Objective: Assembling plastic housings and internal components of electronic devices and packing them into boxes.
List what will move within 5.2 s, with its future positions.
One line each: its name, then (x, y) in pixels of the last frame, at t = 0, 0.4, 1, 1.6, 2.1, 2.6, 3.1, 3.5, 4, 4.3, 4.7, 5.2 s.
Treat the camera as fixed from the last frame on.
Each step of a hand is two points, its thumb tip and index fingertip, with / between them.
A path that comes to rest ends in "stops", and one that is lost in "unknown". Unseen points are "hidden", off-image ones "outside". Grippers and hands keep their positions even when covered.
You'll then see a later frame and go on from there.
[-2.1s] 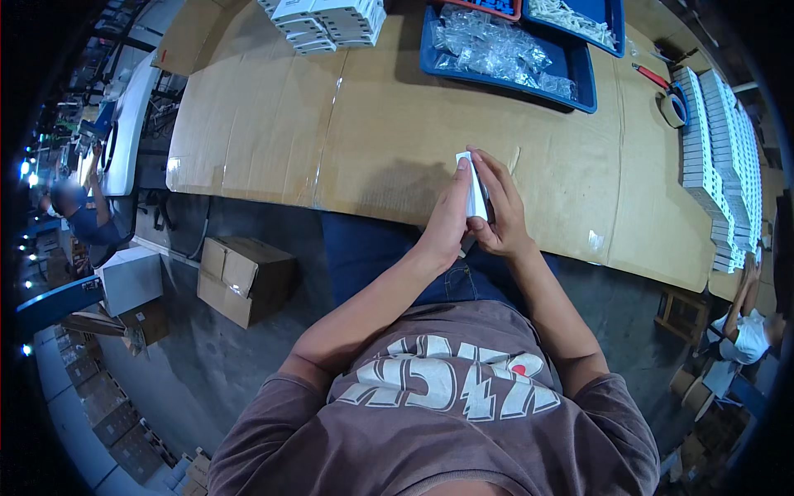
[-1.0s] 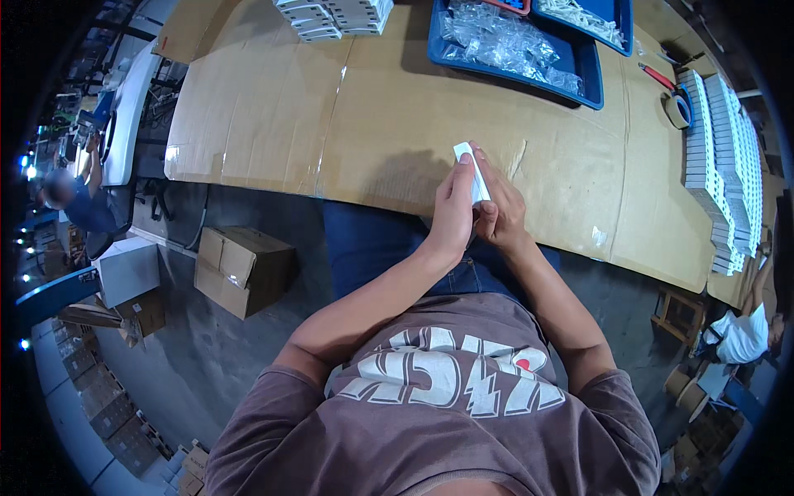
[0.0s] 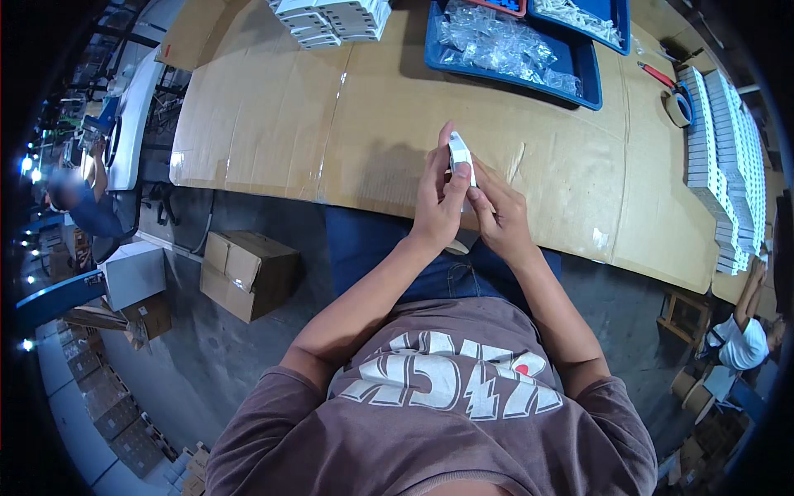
white plastic housing base: (457, 159) (453, 158) (453, 156) (457, 169) (456, 174) (457, 186) (456, 192) (440, 157) (464, 197) (468, 198) (470, 188) (463, 181)
white square housing cover: (469, 164) (465, 163) (467, 159) (468, 164) (469, 169) (472, 177) (472, 184) (460, 165) (478, 190) (479, 187) (482, 181) (476, 175)
left hand: (465, 166)/(448, 126) (458, 169)/(446, 132) (461, 170)/(447, 131) (462, 191)/(451, 135) (466, 196)/(455, 146) (460, 207)/(455, 150) (456, 220)/(451, 152) (434, 166)/(460, 143) (447, 165)/(488, 167) (449, 164)/(486, 165) (455, 158)/(479, 167) (452, 158)/(471, 161)
right hand: (469, 191)/(467, 157) (470, 191)/(466, 159) (473, 187)/(468, 157) (459, 176)/(457, 156) (459, 183)/(450, 163) (474, 190)/(449, 198) (482, 196)/(451, 203) (463, 212)/(475, 151) (465, 228)/(477, 163) (480, 220)/(476, 161) (507, 192)/(482, 153) (524, 160)/(503, 158)

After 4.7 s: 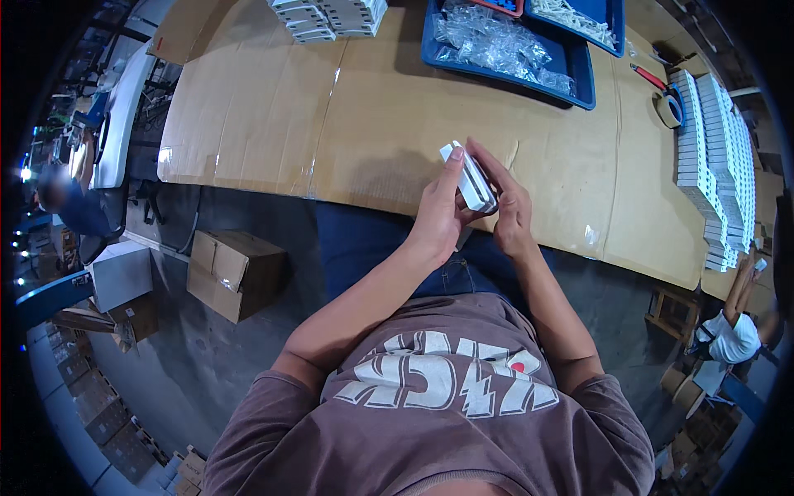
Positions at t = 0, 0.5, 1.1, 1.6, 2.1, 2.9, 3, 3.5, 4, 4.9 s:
white plastic housing base: (466, 184) (459, 177) (455, 186) (453, 195) (457, 220) (430, 156) (430, 177) (459, 200) (471, 194) (469, 190)
white square housing cover: (478, 177) (471, 171) (471, 174) (472, 176) (476, 201) (448, 167) (447, 171) (475, 195) (484, 183) (485, 173)
left hand: (451, 154)/(474, 163) (449, 153)/(466, 157) (484, 229)/(451, 141) (468, 232)/(454, 153) (459, 270)/(459, 177) (437, 183)/(433, 123) (410, 153)/(443, 130) (439, 160)/(483, 162) (441, 159)/(475, 164) (438, 160)/(470, 168)
right hand: (505, 188)/(478, 150) (519, 157)/(498, 155) (468, 179)/(460, 160) (467, 190)/(450, 169) (481, 213)/(456, 177) (474, 191)/(467, 153) (454, 214)/(472, 148) (460, 239)/(470, 162) (494, 216)/(477, 155) (510, 195)/(477, 161)

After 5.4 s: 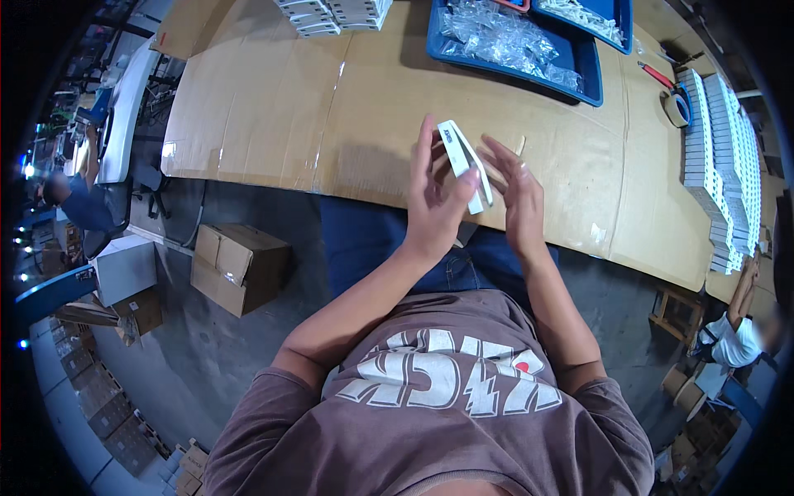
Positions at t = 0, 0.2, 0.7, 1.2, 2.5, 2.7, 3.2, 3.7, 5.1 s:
white plastic housing base: (458, 164) (473, 171) (451, 181) (457, 198) (435, 214) (401, 163) (437, 190) (442, 199) (455, 156)
white square housing cover: (475, 164) (489, 168) (466, 159) (475, 180) (453, 200) (430, 166) (460, 185) (457, 188) (534, 154)
left hand: (469, 168)/(439, 127) (492, 204)/(453, 125) (472, 213)/(450, 136) (458, 223)/(453, 156) (445, 290)/(425, 184) (357, 171)/(402, 120) (409, 153)/(462, 155) (412, 162)/(458, 163) (449, 184)/(428, 128)
right hand: (519, 166)/(486, 144) (499, 157)/(471, 151) (464, 167)/(446, 157) (482, 189)/(453, 216) (467, 247)/(456, 171) (438, 223)/(447, 160) (442, 231)/(456, 155) (449, 223)/(452, 159) (541, 152)/(546, 129)

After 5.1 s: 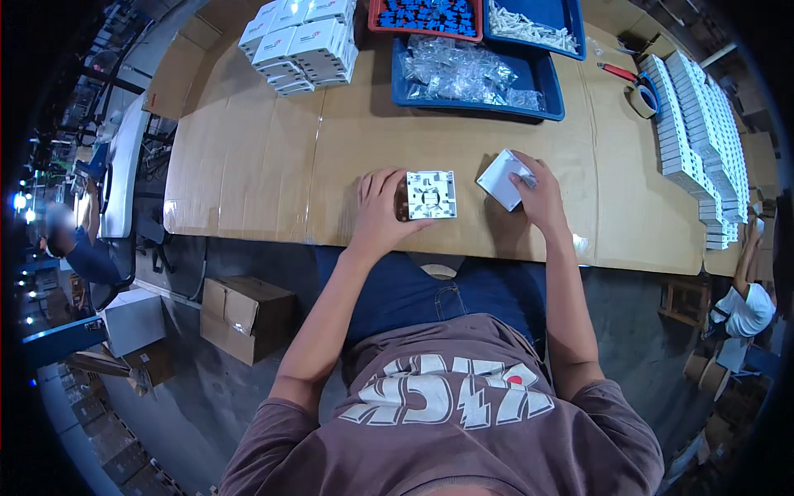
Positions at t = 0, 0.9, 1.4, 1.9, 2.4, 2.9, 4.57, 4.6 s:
white square housing cover: (506, 180) (492, 200) stops
small clear plastic bag: hidden hidden hidden (522, 81) (478, 158) (469, 156) (461, 167) (461, 166)
left hand: (430, 221)/(404, 171) (430, 218)/(409, 167) (430, 207)/(404, 162) (416, 197)/(394, 163) (454, 148)/(470, 161) (437, 162)/(432, 160) (456, 180)/(452, 176) (457, 180)/(453, 176)
right hand: (513, 176)/(516, 153) (518, 163)/(519, 139) (499, 89)/(509, 83) (529, 82)/(525, 82) (501, 167)/(497, 165) (482, 173)/(480, 171) (466, 186)/(467, 168) (466, 186)/(467, 168)

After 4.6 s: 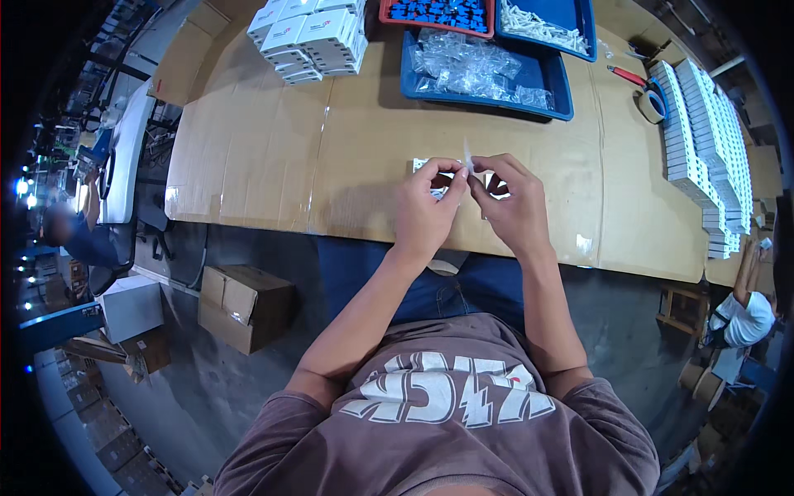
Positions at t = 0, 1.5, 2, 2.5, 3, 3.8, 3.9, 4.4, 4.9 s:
small clear plastic bag: (468, 161) (454, 167) (452, 186) (456, 202) (453, 223) (462, 215) (461, 216) (458, 213) (461, 243)
left hand: (463, 175)/(459, 171) (432, 160)/(432, 152) (455, 204)/(460, 170) (463, 197)/(462, 191) (462, 193)/(478, 203) (458, 187)/(478, 197) (458, 187)/(477, 198) (454, 185)/(477, 195) (464, 221)/(484, 242)
right hand: (473, 181)/(474, 163) (479, 168)/(474, 160) (465, 184)/(469, 163) (482, 171)/(471, 172) (486, 171)/(455, 179) (469, 183)/(458, 194) (469, 184)/(460, 199) (494, 161)/(482, 171) (543, 45)/(540, 38)

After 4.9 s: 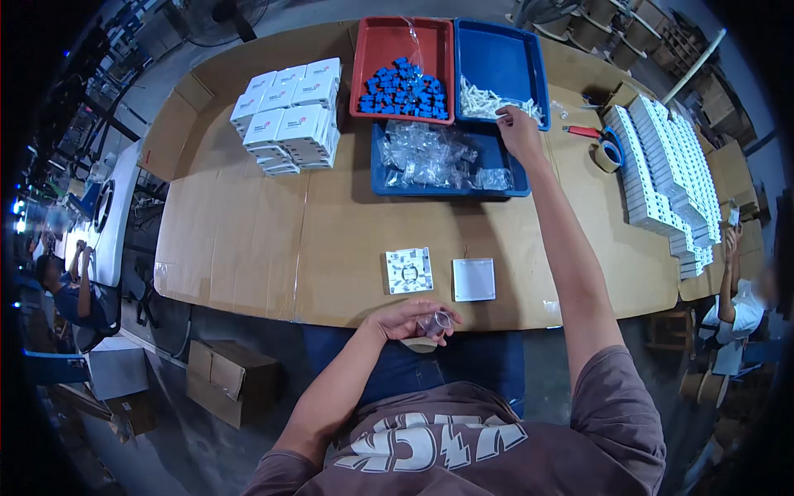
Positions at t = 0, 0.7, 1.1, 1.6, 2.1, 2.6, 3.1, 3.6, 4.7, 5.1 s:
small clear plastic bag: (434, 324) (439, 323) (442, 322) (439, 320) (434, 321) (438, 307) (437, 311) stops
small white plastic wall plug: hidden hidden hidden (518, 90) (524, 109) (461, 294) (444, 301) hidden hidden hidden
left hand: (436, 304)/(456, 320) (440, 301)/(460, 321) (442, 300)/(462, 319) (441, 298)/(461, 316) (435, 301)/(453, 317) (433, 280)/(456, 296) (439, 283)/(456, 291) (441, 289)/(455, 289) (435, 290)/(457, 307) (437, 291)/(456, 310)
right hand: (499, 121)/(497, 114) (494, 96)/(494, 92) (496, 91)/(501, 88) (505, 86)/(508, 84) (532, 97)/(524, 99) (459, 283)/(458, 277) (454, 299)/(451, 295) (441, 293)/(440, 304) (508, 111)/(506, 108) (498, 91)/(493, 88)

